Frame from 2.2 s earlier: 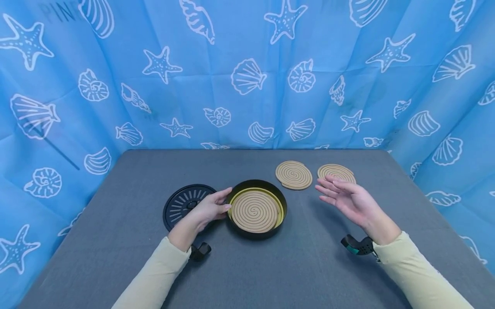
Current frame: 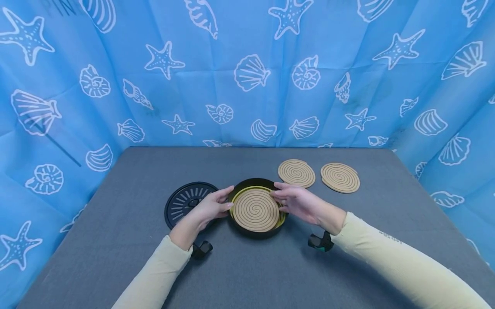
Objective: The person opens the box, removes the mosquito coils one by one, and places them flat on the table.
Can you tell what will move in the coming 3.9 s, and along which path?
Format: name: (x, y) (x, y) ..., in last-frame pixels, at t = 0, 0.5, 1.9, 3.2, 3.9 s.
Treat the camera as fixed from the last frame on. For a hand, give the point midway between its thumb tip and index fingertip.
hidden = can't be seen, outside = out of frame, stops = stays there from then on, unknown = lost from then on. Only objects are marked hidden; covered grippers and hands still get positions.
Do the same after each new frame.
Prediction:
tan spiral mosquito coil: (256, 210) (256, 210) (256, 207) (299, 190) (323, 181)
right hand: (281, 188) (281, 186) (269, 197) (315, 182) (339, 174)

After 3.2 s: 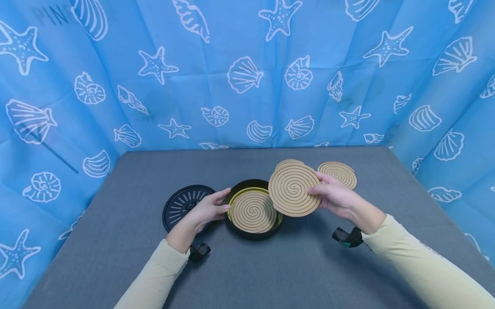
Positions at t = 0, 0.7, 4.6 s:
tan spiral mosquito coil: (295, 190) (319, 178) hidden
right hand: (311, 180) (334, 173) unknown

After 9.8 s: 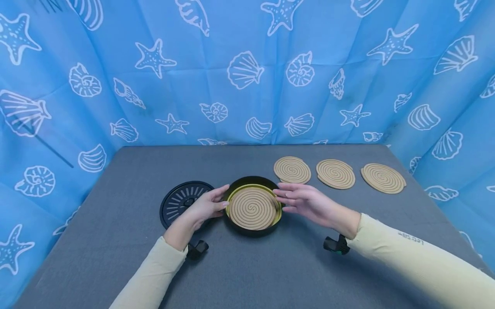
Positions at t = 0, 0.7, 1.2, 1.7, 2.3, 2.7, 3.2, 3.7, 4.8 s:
tan spiral mosquito coil: (253, 209) (253, 209) (253, 209) (251, 209) (252, 209) (252, 208) (253, 207) (255, 206) (286, 194)
right hand: (286, 189) (272, 179) (267, 179) (265, 179) (264, 175) (260, 176) (258, 181) (260, 187) (291, 172)

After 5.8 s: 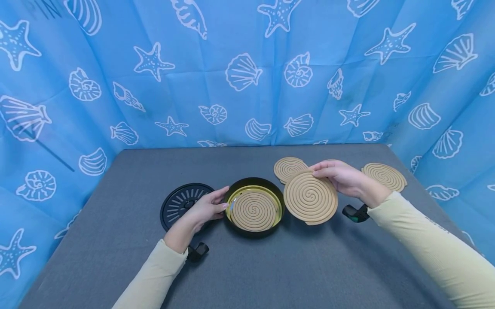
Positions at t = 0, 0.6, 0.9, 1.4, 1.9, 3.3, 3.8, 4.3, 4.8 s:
tan spiral mosquito coil: (311, 197) (315, 206) (311, 215) (306, 217) stops
right hand: (313, 174) (315, 185) (309, 193) (307, 191) (308, 184) (271, 181) (268, 182) (267, 184) (268, 178)

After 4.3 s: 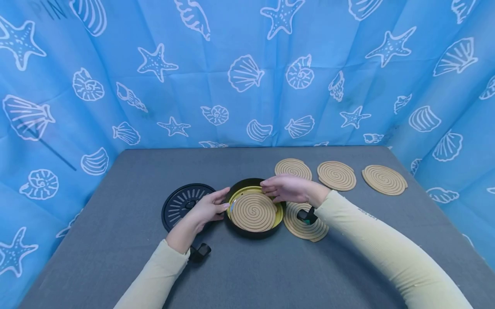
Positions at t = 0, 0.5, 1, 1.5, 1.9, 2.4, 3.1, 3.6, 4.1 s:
tan spiral mosquito coil: (254, 212) (253, 211) (254, 209) (254, 209) (254, 208) (265, 202) (287, 196) (305, 188) (321, 187)
right hand: (268, 185) (269, 179) (264, 185) (261, 194) (265, 196) (279, 188) (304, 182) (322, 175) (338, 173)

